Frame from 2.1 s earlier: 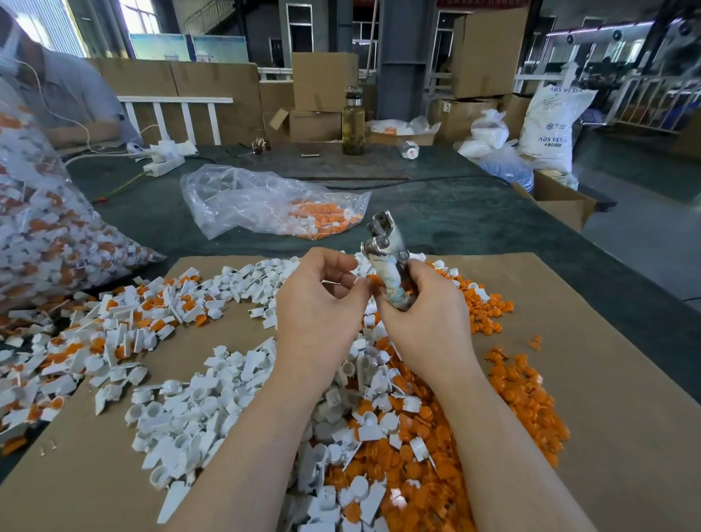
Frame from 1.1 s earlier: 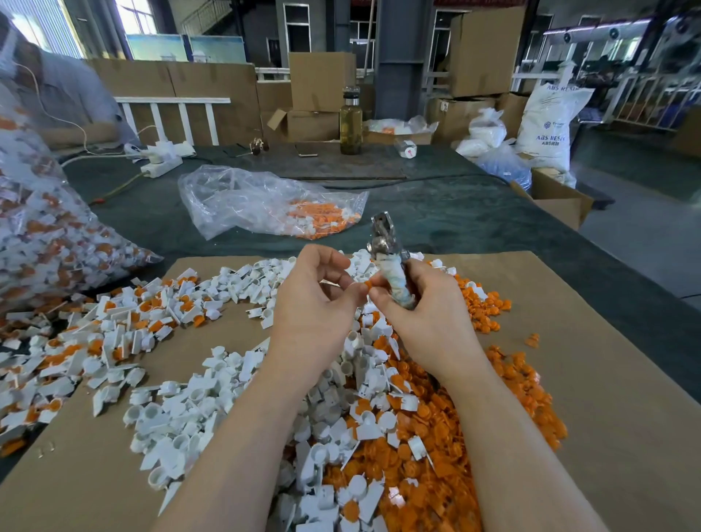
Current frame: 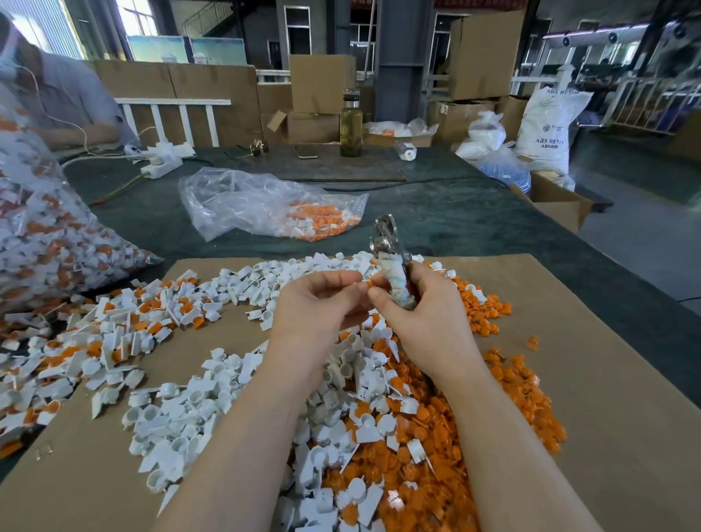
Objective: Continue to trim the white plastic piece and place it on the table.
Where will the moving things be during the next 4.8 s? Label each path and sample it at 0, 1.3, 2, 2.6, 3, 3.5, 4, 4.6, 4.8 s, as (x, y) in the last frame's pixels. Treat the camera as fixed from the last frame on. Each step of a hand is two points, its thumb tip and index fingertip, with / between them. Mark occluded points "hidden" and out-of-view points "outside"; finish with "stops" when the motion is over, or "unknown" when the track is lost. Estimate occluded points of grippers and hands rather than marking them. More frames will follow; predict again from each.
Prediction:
metal cutting pliers with taped red handles: (392, 264) (392, 262) (397, 276) (376, 295) (399, 260) (401, 261) (375, 293) (368, 295) (366, 295)
white plastic piece with orange insert: (365, 283) (361, 281) (347, 271) (344, 269) (361, 282) (365, 282) (341, 269) (333, 266) (331, 267)
left hand: (366, 288)/(362, 280) (366, 280)/(358, 274) (345, 276)/(345, 268) (344, 271)/(344, 264) (362, 278)/(359, 274) (365, 279)/(365, 276) (343, 272)/(345, 268) (336, 270)/(338, 263) (334, 271)/(338, 264)
right hand: (369, 287)/(375, 270) (369, 280)/(376, 287) (375, 304)/(378, 301) (358, 330)/(364, 328) (374, 279)/(382, 290) (375, 278)/(387, 300) (354, 324)/(364, 319) (349, 319)/(363, 326) (351, 321)/(361, 327)

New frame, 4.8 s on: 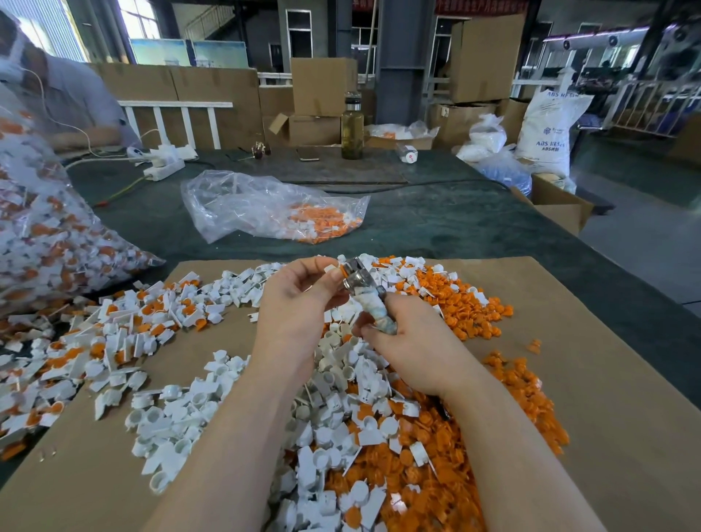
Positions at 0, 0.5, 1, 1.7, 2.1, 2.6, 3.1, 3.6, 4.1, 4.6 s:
metal cutting pliers with taped red handles: (369, 297) (369, 298) (367, 297) (378, 293) (370, 287) (357, 276) (423, 290) (390, 303) (404, 281) (379, 302)
left hand: (337, 273)/(341, 266) (337, 274)/(341, 267) (322, 270)/(320, 263) (210, 270)/(218, 276) (391, 314)/(382, 291) (366, 275)/(360, 274) (313, 324)/(280, 310) (345, 336)/(335, 310) (333, 342)/(338, 310) (333, 348)/(336, 310)
right hand: (354, 323)/(364, 330) (354, 324)/(368, 331) (351, 322)/(370, 325) (364, 317)/(386, 315) (368, 323)/(382, 307) (373, 312)/(367, 276) (444, 334)/(447, 331) (395, 329)/(403, 334) (397, 327)/(399, 328) (385, 326)/(395, 339)

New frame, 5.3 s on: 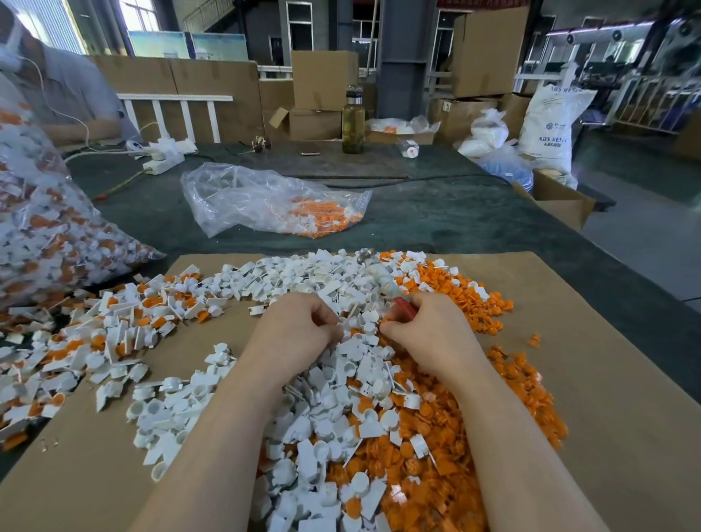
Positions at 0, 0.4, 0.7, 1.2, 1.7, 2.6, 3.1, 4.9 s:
metal cutting pliers with taped red handles: (391, 290) (397, 244) (415, 235) (409, 231) (396, 233) (385, 240) (379, 241) (353, 284)
small white plastic piece: (341, 328) (349, 295) (354, 286) (359, 276) (363, 269) (347, 266) (340, 266) (311, 257)
small orange plastic insert: (382, 322) (375, 290) (379, 281) (372, 271) (375, 272) (358, 268) (351, 267) (320, 257)
left hand: (345, 326)/(340, 329) (343, 295)/(341, 282) (353, 298)/(354, 282) (354, 278)/(350, 280) (369, 273)/(362, 267) (354, 268)/(349, 267) (348, 268)/(343, 267) (316, 261)/(316, 258)
right hand: (380, 321)/(392, 324) (378, 286)/(376, 282) (382, 280)/(386, 275) (375, 269)/(383, 274) (375, 270)/(385, 281) (373, 289)/(368, 285) (369, 278)/(370, 289) (363, 322)/(361, 329)

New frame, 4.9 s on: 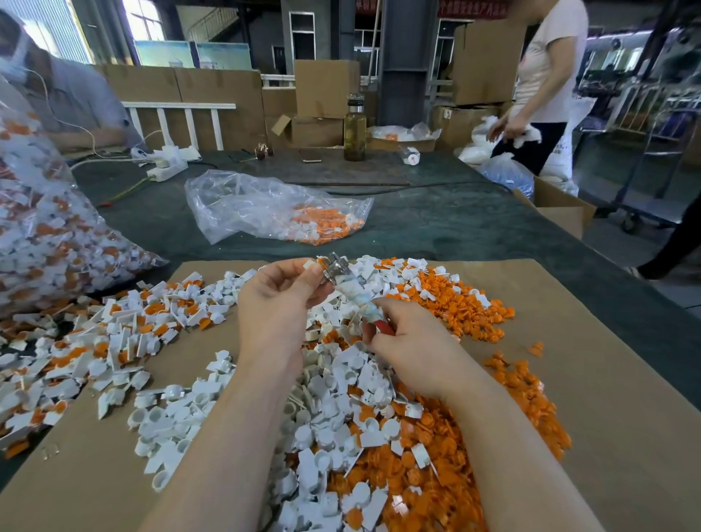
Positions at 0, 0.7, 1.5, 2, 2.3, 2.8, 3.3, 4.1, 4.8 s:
metal cutting pliers with taped red handles: (355, 292) (431, 271) (409, 314) (400, 288) (395, 275) (401, 254) (395, 255) (382, 255) (383, 273)
small white plastic piece: hidden hidden hidden hidden (317, 329) (351, 291) (363, 285) (363, 283) (338, 268)
small orange plastic insert: hidden hidden hidden hidden hidden (377, 294) (377, 285) (374, 284) (349, 267)
right hand: (365, 330)/(363, 337) (432, 300)/(433, 322) (426, 340)/(430, 339) (407, 315)/(411, 328) (393, 307)/(396, 301) (378, 291)/(383, 291) (378, 284)/(389, 289) (377, 292)/(376, 286) (371, 324)/(377, 321)

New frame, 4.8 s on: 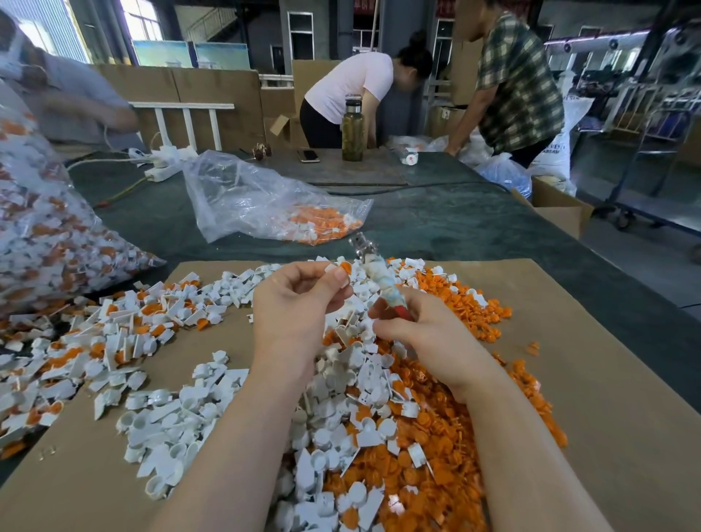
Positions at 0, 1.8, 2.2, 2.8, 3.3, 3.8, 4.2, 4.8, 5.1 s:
metal cutting pliers with taped red handles: (379, 273) (412, 285) (378, 301) (376, 312) (384, 301) (404, 254) (407, 247) (392, 254) (391, 254)
small white plastic piece: hidden hidden hidden hidden (327, 306) (340, 295) (356, 293) (363, 283) (365, 284)
small orange plastic insert: hidden hidden hidden hidden hidden (379, 301) (374, 290) (375, 282) (376, 284)
right hand: (367, 324)/(373, 321) (418, 314)/(424, 331) (379, 318)/(394, 325) (388, 331)/(400, 334) (387, 318)/(400, 327) (380, 290)/(384, 295) (372, 289)/(381, 287) stops

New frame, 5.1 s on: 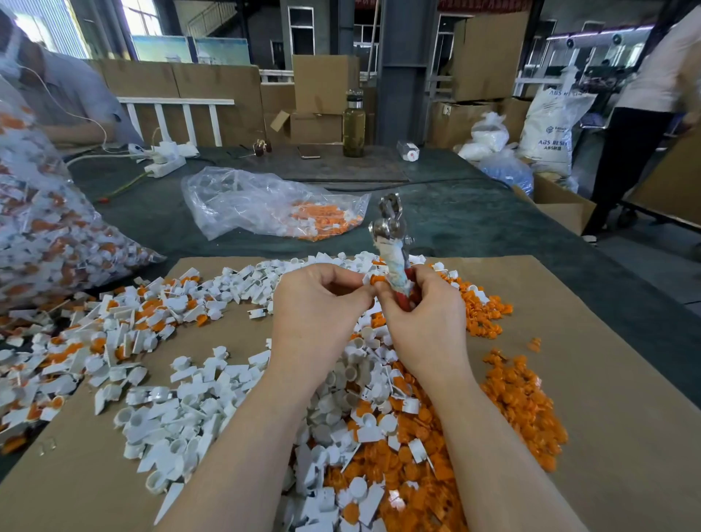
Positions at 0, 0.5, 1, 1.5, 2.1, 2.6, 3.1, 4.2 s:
metal cutting pliers with taped red handles: (393, 250) (388, 250) (391, 248) (391, 249) (395, 245) (375, 274) (364, 292) (406, 267)
small white plastic piece: (367, 280) (368, 283) (351, 279) (346, 276) (361, 280) (332, 269) (320, 260) hidden
small orange plastic insert: (378, 280) (378, 283) (361, 279) (358, 277) (370, 280) (345, 268) (330, 263) hidden
left hand: (374, 285)/(372, 283) (372, 287)/(374, 290) (359, 277)/(352, 282) (354, 275)/(347, 280) (368, 279)/(362, 283) (341, 272)/(339, 274) (326, 268)/(326, 269) (213, 294)/(220, 290)
right hand: (375, 281)/(387, 280) (375, 285)/(382, 288) (376, 283)/(374, 288) (376, 284)/(378, 298) (376, 275)/(384, 301) (363, 319)/(368, 317) (361, 338)/(360, 334) (405, 299)/(414, 313)

